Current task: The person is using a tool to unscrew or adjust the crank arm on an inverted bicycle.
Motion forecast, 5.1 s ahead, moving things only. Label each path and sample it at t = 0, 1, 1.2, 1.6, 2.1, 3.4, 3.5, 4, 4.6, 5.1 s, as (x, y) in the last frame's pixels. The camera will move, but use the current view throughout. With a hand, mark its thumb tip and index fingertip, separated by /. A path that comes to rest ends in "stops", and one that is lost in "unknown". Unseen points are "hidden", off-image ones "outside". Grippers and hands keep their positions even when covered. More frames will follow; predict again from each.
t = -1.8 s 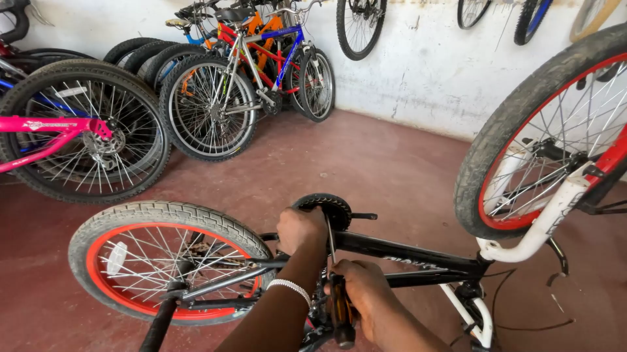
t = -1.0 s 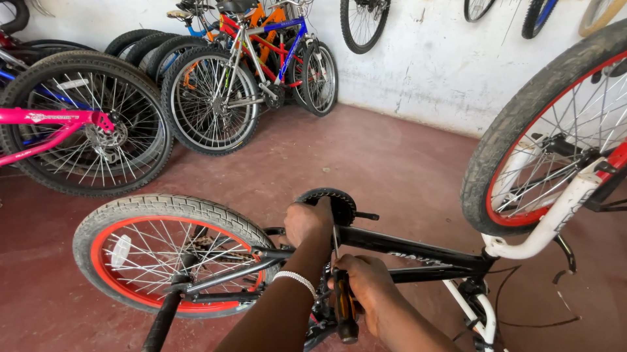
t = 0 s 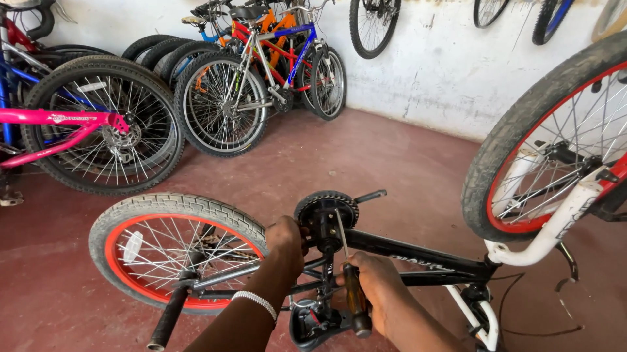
left hand: (300, 257)/(297, 256) (313, 217)/(292, 195) (306, 209)/(303, 204) (306, 210)/(302, 204) (306, 209)/(301, 206) (305, 209)/(299, 205) (305, 209)/(296, 205) (347, 230)/(326, 237) (342, 228)/(325, 237) (340, 226)/(329, 239)
right hand: (353, 255)/(341, 268) (357, 251)/(344, 267) (354, 253)/(343, 267) (350, 256)/(339, 269) (350, 256)/(336, 270) (321, 256)/(331, 261) (321, 255)/(328, 263) (323, 254)/(327, 262) (344, 256)/(331, 257) (335, 253)/(334, 265)

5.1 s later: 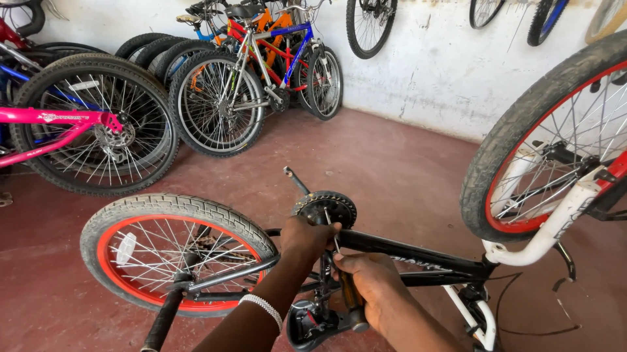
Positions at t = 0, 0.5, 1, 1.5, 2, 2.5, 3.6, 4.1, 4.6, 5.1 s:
left hand: (339, 226)/(327, 238) (344, 228)/(330, 241) (335, 224)/(327, 236) (326, 222)/(317, 235) (339, 247)/(334, 262) (344, 251)/(331, 260) (343, 245)/(335, 257) (342, 242)/(338, 260) (339, 242)/(337, 264) (340, 241)/(328, 259)
right hand: (334, 253)/(332, 265) (328, 255)/(337, 257) (349, 258)/(334, 272) (336, 260)/(331, 270) (346, 260)/(340, 269) (356, 270)/(344, 273) (340, 266)/(339, 270) (341, 251)/(338, 266) (347, 256)/(338, 262) (335, 252)/(337, 252)

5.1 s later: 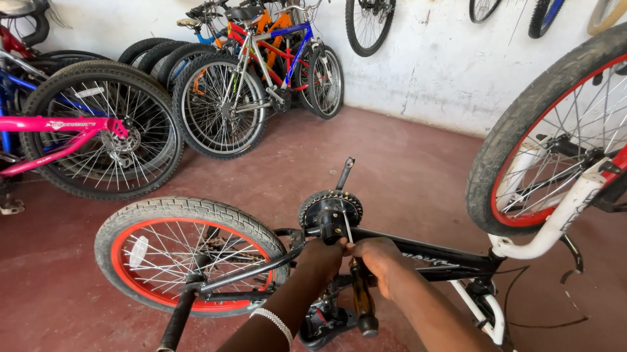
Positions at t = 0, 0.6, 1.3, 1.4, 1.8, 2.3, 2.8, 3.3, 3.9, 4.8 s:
left hand: (347, 238)/(336, 256) (344, 249)/(338, 261) (349, 244)/(332, 263) (358, 248)/(351, 276) (391, 308)/(378, 311) (388, 300)/(381, 297) (382, 297)/(381, 297) (379, 298)/(380, 298) (376, 299)/(388, 299) (384, 297)/(378, 299)
right hand: (343, 249)/(345, 249) (339, 242)/(339, 245) (353, 236)/(348, 242) (356, 238)/(349, 240) (353, 237)/(345, 242) (346, 236)/(342, 236) (344, 232)/(347, 239) (349, 235)/(347, 235) stops

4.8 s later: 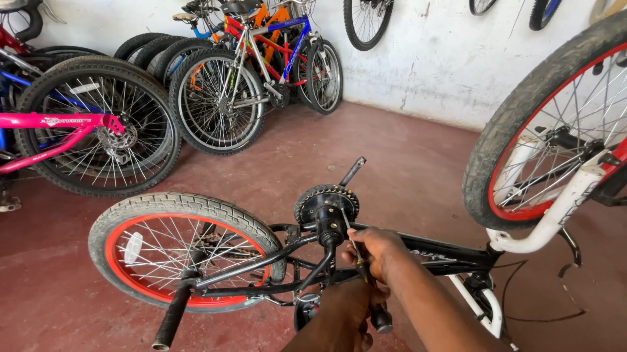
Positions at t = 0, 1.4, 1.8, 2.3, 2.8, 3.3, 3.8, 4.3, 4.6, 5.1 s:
screwdriver with amber and black handle: (362, 264) (364, 278) (329, 249) (297, 249) (299, 245) (300, 244) (299, 244) (300, 242) (298, 241) (299, 227)
left hand: (380, 295)/(374, 297) (376, 300)/(382, 296) (351, 267)/(360, 278) (319, 257)/(323, 264) (331, 241)/(333, 260) (330, 241)/(332, 261) (331, 241)/(333, 261) (329, 246)/(334, 259) (328, 241)/(332, 258) (308, 209)/(324, 211)
right hand: (348, 234)/(349, 234) (348, 224)/(349, 230) (350, 208)/(358, 217) (342, 209)/(353, 219) (341, 211)/(353, 219) (341, 211)/(354, 217) (342, 210)/(352, 217) (342, 210)/(354, 218) (343, 211)/(350, 216) (322, 215)/(326, 214)

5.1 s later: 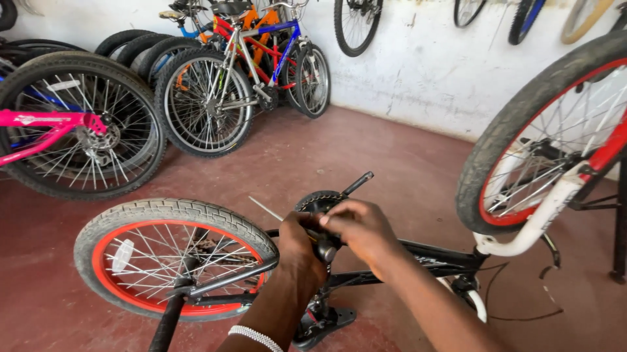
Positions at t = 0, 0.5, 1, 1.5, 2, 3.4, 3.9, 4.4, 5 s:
screwdriver with amber and black handle: (302, 230) (305, 233) (318, 237) (318, 239) (317, 237) (359, 192) (356, 196) (355, 195) (369, 213)
left hand: (311, 212)/(326, 214) (319, 219)/(329, 229) (334, 224)/(335, 237) (329, 223)/(337, 234) (329, 220)/(343, 239) (330, 184)/(348, 204) (347, 207)/(352, 219) (354, 221)/(358, 221) (343, 210)/(357, 236)
right hand: (325, 218)/(327, 217) (339, 205)/(336, 223) (384, 215)/(383, 229) (386, 206)/(380, 225) (380, 211)/(378, 226) (357, 172)/(349, 191) (359, 171)/(347, 191) (350, 175)/(345, 198) (362, 192)/(353, 202)

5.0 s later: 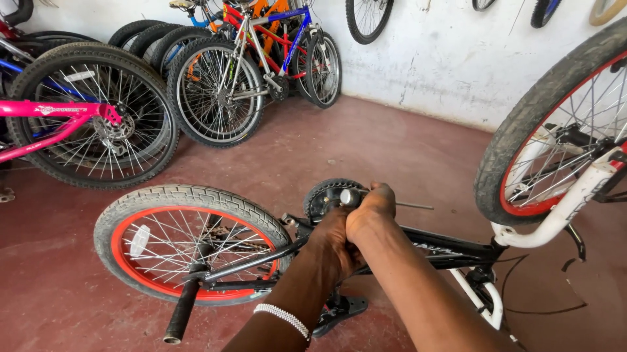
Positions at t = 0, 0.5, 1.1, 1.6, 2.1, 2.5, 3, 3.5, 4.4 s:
screwdriver with amber and black handle: (380, 201) (387, 212) (370, 221) (379, 249) (359, 255) (361, 253) (363, 256) (360, 253) (358, 253)
left hand: (354, 197)/(368, 224) (348, 217)/(359, 241) (330, 230)/(322, 235) (340, 249)/(333, 244) (345, 238)/(337, 249) (344, 241)/(336, 248) (344, 243)/(334, 255) (335, 243)/(330, 255) (338, 254)/(328, 253)
right hand: (373, 180)/(364, 190) (373, 201)/(367, 209) (370, 204)/(362, 206) (380, 239)/(365, 243) (358, 250)/(346, 256) (363, 246)/(349, 253) (362, 245)/(345, 249) (358, 239)/(348, 248) (352, 245)/(354, 250)

